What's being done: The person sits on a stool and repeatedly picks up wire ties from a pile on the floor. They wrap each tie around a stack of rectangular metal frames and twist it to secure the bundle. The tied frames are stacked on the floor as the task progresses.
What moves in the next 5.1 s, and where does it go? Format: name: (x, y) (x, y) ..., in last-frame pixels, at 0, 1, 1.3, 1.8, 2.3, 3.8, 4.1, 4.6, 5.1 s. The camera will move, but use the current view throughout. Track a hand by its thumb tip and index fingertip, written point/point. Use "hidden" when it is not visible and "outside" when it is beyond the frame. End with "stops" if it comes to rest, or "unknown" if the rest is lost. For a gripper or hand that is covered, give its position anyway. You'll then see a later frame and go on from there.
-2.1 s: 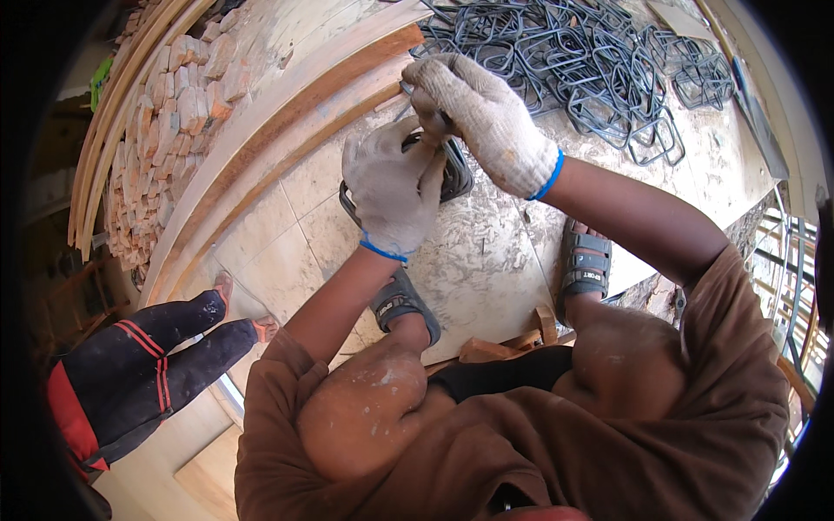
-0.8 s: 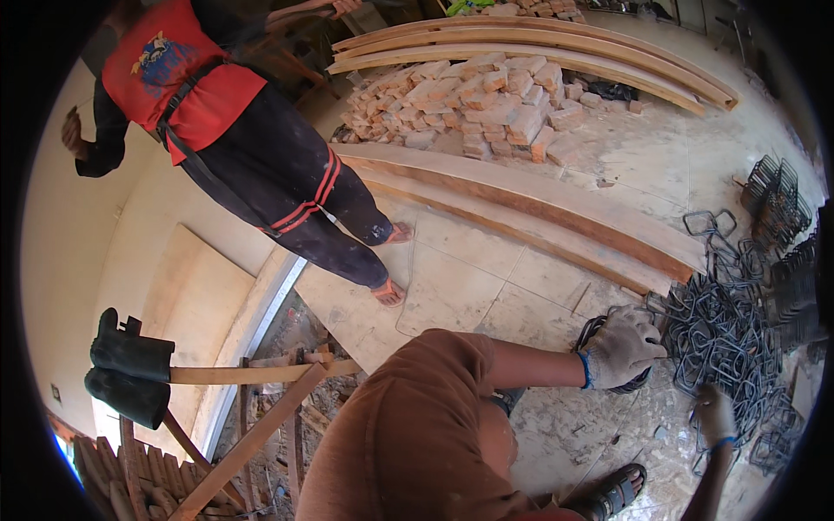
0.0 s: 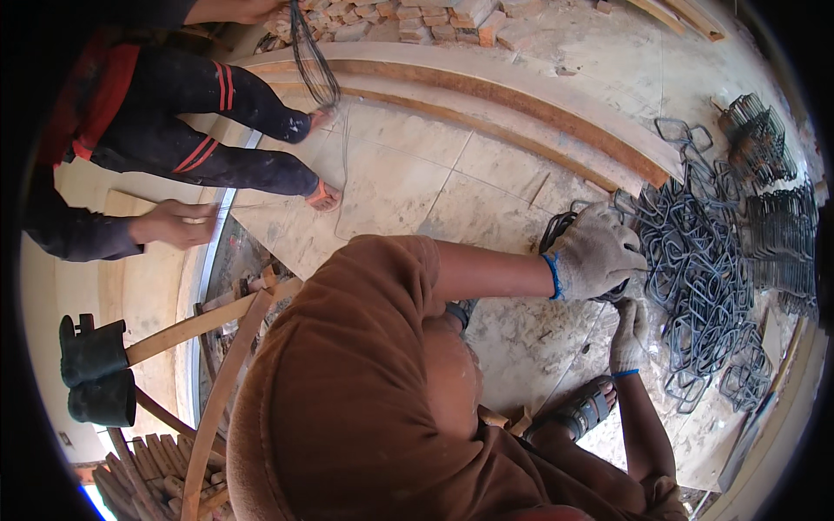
left hand: (628, 274)/(638, 269) (615, 268)/(630, 258) (616, 268)/(631, 257) (616, 268)/(636, 257) (614, 268)/(634, 257) (614, 277)/(617, 269) (629, 272)/(627, 266) (626, 253)/(623, 252) (626, 254)/(626, 251)
right hand: (626, 301)/(617, 299) (648, 251)/(625, 266) (643, 258)/(634, 260) (629, 303)/(622, 303) (620, 299)/(620, 285) (631, 282)/(637, 272) (644, 281)/(646, 276) (648, 321)/(681, 318) (584, 298)/(589, 285)

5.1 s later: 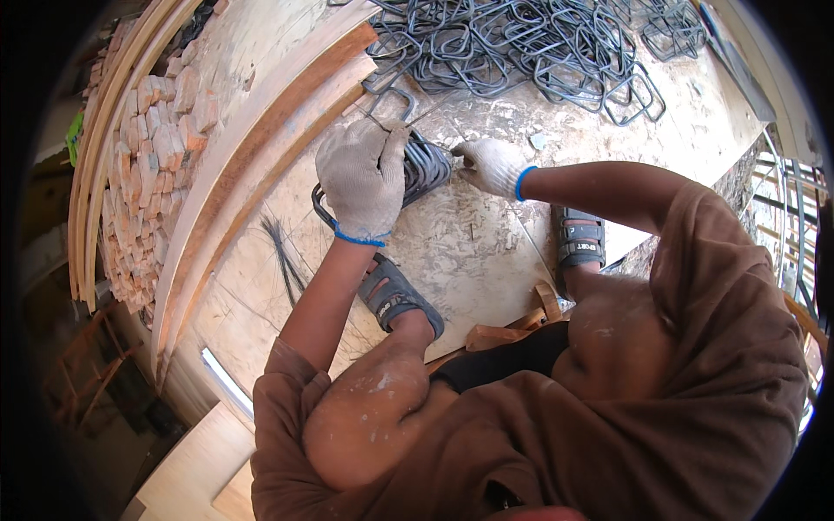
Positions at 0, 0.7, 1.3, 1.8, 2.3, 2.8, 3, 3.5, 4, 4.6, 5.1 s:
thin wire tie: (407, 126) (416, 129) (399, 140) (417, 131) (422, 131) (424, 126) (430, 132) (410, 132) (401, 131) (403, 133) (422, 140)
left hand: (397, 133)/(396, 128) (408, 136)/(405, 134) (406, 141)/(407, 133) (394, 136)/(404, 137) (389, 128)/(397, 134) (379, 118)/(396, 126) (386, 125)/(401, 135) (388, 126)/(398, 134) (390, 128)/(391, 143) (387, 131)/(394, 138) (386, 140)/(395, 141)
right hand: (463, 170)/(456, 155) (459, 139)/(457, 132) (431, 135)/(426, 123) (446, 134)/(443, 123) (451, 129)/(448, 122) (447, 122)/(445, 116) (453, 130)/(453, 123) (446, 199)/(425, 124) (429, 190)/(425, 130) (432, 186)/(430, 130) (450, 152)/(457, 145)

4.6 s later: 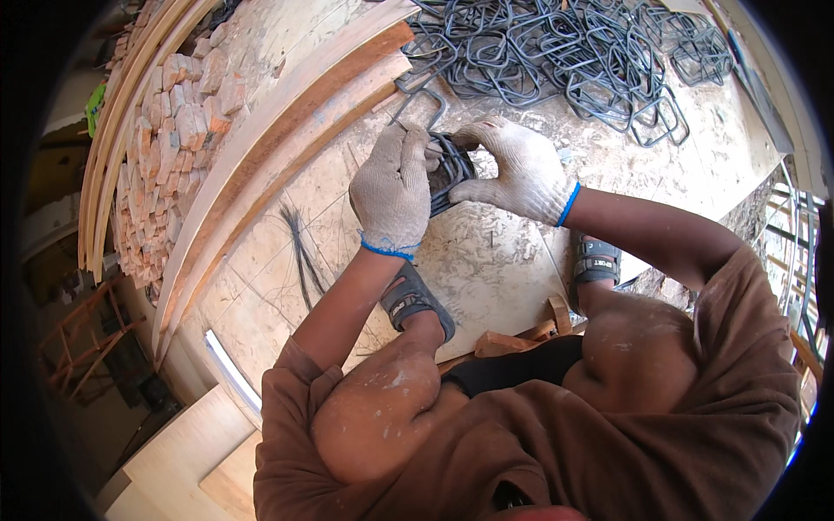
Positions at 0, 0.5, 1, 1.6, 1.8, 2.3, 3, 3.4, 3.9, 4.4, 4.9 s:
thin wire tie: (433, 137) (449, 145) (456, 146) (460, 142) (460, 144) (456, 150) (459, 147) (464, 139) (445, 144) (431, 137) (442, 139)
left hand: (417, 134)/(422, 141) (415, 142)/(423, 143) (431, 152)/(452, 159) (417, 121)/(431, 139) (417, 124)/(430, 139) (435, 87)/(449, 106) (485, 99)/(486, 103) (482, 105)/(483, 116) (450, 114)/(445, 104) (419, 149)/(410, 153) (436, 114)/(434, 122)
right hand: (456, 191)/(458, 136) (476, 159)/(482, 152) (484, 123)/(472, 136) (492, 131)/(482, 148) (488, 133)/(486, 146) (474, 197)/(473, 186) (458, 186)/(453, 177) (465, 174)/(471, 153) (443, 168)/(451, 145) (439, 151)/(445, 134) (458, 170)/(444, 159)

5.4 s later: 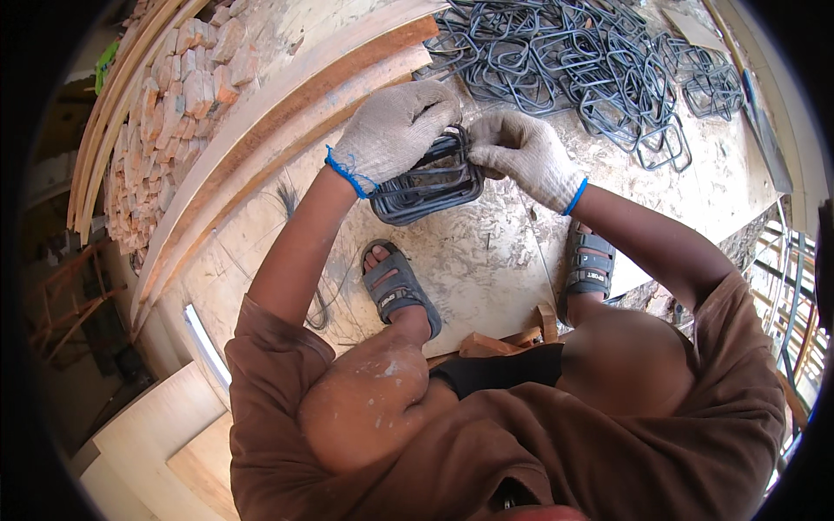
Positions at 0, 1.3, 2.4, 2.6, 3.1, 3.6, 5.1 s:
thin wire tie: (460, 129) (445, 93) (467, 145) (471, 140) (473, 127) (462, 127) (476, 132)
left hand: (456, 112)/(451, 108) (450, 209)/(440, 173) (439, 206)/(437, 193) (437, 206)/(440, 191) (445, 197)/(442, 169) (441, 210)/(442, 184) (468, 209)/(453, 199)
right hand: (471, 158)/(470, 146) (450, 129)/(475, 129) (486, 166)/(484, 160) (480, 151)/(480, 147) (488, 154)/(489, 137) (478, 152)/(469, 121) (492, 161)/(482, 136)

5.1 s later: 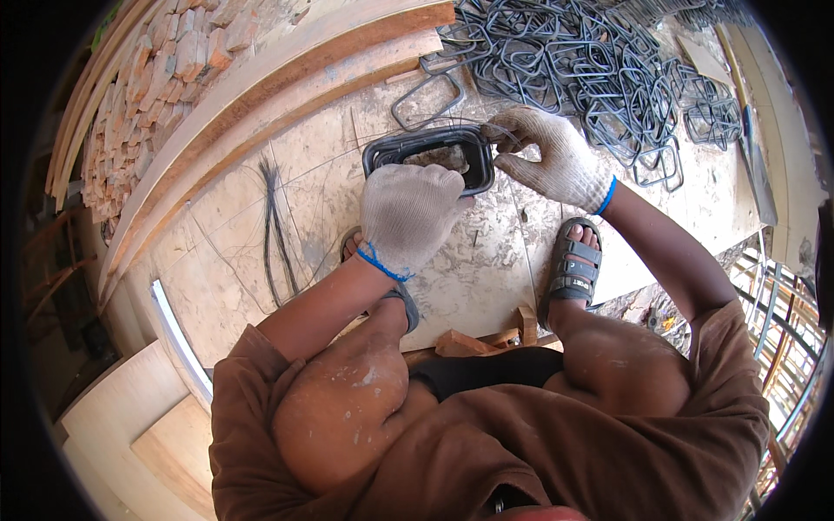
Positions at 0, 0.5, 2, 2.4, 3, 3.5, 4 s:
stack of rectangular metal frames: (427, 162) (424, 156) (423, 146) (425, 147) (422, 145) (423, 134) (423, 148)
thin wire tie: (485, 125) (484, 122) (496, 131) (488, 122) (494, 129) (471, 78) (482, 113)
left hand: (466, 203)/(451, 191) (449, 194)/(439, 182) (453, 181)/(442, 169) (452, 184)/(453, 161) (455, 184)/(443, 165) (446, 150)/(421, 129) (449, 184)/(440, 152)
right hand: (497, 157)/(490, 131) (486, 147)/(484, 127) (495, 238)/(469, 228) (500, 134)/(502, 131) (518, 135)/(504, 117) (491, 75)/(485, 88) (498, 114)/(497, 125)

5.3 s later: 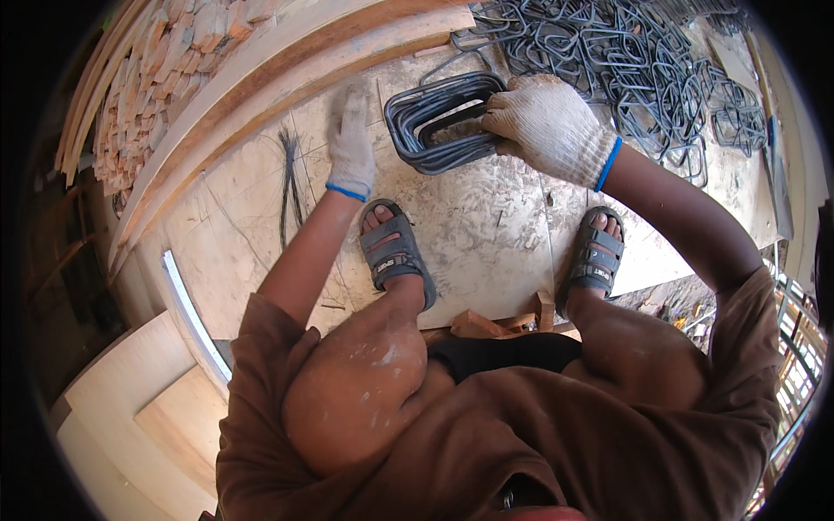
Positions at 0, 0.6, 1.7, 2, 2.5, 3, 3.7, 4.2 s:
stack of rectangular metal frames: (446, 122) (466, 118) (489, 125) (482, 121) (464, 127) (455, 136) (483, 123) (463, 117)
left hand: (359, 92)/(361, 79) (398, 110)/(423, 105) (408, 103)/(435, 102) (405, 93)/(435, 97) (389, 100)/(433, 102) (458, 152)/(403, 96) (466, 167)/(437, 131) (460, 164)/(422, 123)
right hand: (504, 144)/(489, 121) (524, 162)/(533, 108) (498, 154)/(487, 111) (501, 151)/(492, 106) (491, 137)/(484, 104) (495, 132)/(492, 120) (494, 144)/(492, 111) (533, 176)/(525, 133)

